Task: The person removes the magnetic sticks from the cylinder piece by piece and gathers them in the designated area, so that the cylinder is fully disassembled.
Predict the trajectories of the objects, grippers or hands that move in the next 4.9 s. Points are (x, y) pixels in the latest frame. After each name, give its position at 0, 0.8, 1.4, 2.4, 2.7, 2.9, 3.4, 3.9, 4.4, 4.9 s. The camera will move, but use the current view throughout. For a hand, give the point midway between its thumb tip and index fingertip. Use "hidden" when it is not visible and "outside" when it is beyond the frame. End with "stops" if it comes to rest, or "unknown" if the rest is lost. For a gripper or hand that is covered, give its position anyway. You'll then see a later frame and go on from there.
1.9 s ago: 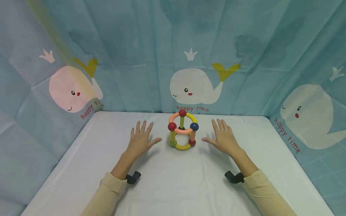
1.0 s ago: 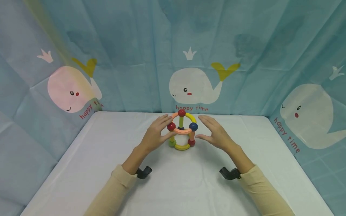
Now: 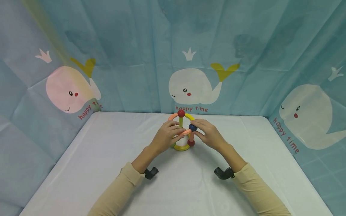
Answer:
magnetic stick-and-ball cylinder frame: (182, 131) (182, 131) (182, 131) (182, 131) (182, 131) (182, 132) (183, 131) (186, 132) (188, 134) (189, 134)
curved orange magnetic stick: (184, 133) (184, 134) (183, 135) (175, 137) (175, 137) (175, 138) (175, 137) (186, 139) (197, 142) (198, 141)
curved orange magnetic stick: (172, 116) (172, 116) (172, 116) (172, 116) (172, 116) (172, 117) (172, 117) (174, 122) (180, 130) (181, 129)
red magnetic ball: (171, 127) (171, 127) (171, 127) (171, 127) (171, 127) (171, 127) (172, 127) (180, 130) (191, 134) (192, 133)
straight yellow magnetic stick: (171, 137) (171, 137) (171, 137) (171, 137) (171, 137) (171, 136) (172, 136) (180, 140) (190, 143) (191, 142)
left hand: (182, 135) (181, 136) (181, 137) (163, 125) (164, 133) (167, 135) (170, 135) (177, 139) (187, 143) (188, 143)

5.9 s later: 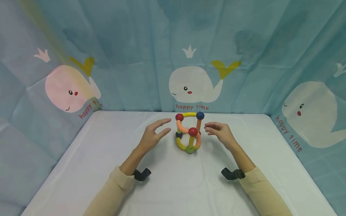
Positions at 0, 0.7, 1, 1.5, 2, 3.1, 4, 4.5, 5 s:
curved orange magnetic stick: (199, 140) (199, 140) (198, 140) (198, 140) (202, 134) (223, 122) (225, 124) (229, 125) (229, 125)
left hand: (168, 126) (189, 131) (191, 133) stops
right hand: (203, 127) (195, 135) (195, 136) (195, 136) (199, 133) (220, 123) (221, 124) (221, 122) (207, 129)

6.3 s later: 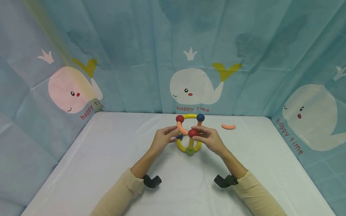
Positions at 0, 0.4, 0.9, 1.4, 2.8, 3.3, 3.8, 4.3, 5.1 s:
left hand: (175, 129) (176, 127) (177, 127) (177, 127) (175, 131) (174, 140) (186, 145) (191, 143) (191, 144)

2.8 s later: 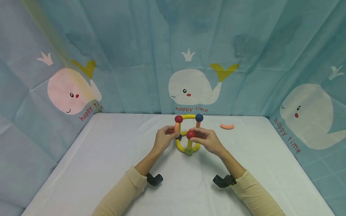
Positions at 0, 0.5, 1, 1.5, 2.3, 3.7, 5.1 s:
red magnetic ball: (191, 134) (191, 135) (190, 134) (191, 134) (194, 131) (196, 123) (194, 123)
left hand: (174, 131) (173, 140) (185, 145) (190, 143) stops
right hand: (187, 136) (187, 136) (187, 136) (188, 135) (191, 131) (195, 123) (198, 117)

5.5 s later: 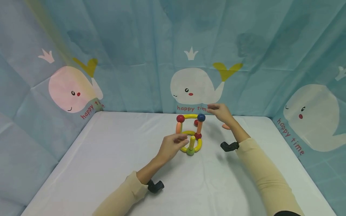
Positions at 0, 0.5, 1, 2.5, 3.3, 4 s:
left hand: (185, 139) (172, 127) (176, 128) (177, 144) (190, 152) (190, 152)
right hand: (204, 108) (190, 110) (176, 120) (186, 126) (189, 143) (190, 139)

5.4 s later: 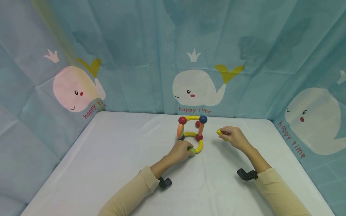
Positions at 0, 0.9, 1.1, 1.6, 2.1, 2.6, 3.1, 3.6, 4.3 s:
straight yellow magnetic stick: (220, 133) (228, 134) (229, 135) (230, 135) (233, 135) stops
left hand: (191, 152) (191, 153) (191, 153) (191, 153) (189, 150) (174, 143) (176, 131) stops
right hand: (216, 135) (226, 135) (226, 136) (227, 135) (224, 130) (214, 123) (196, 119) (180, 122) (178, 122)

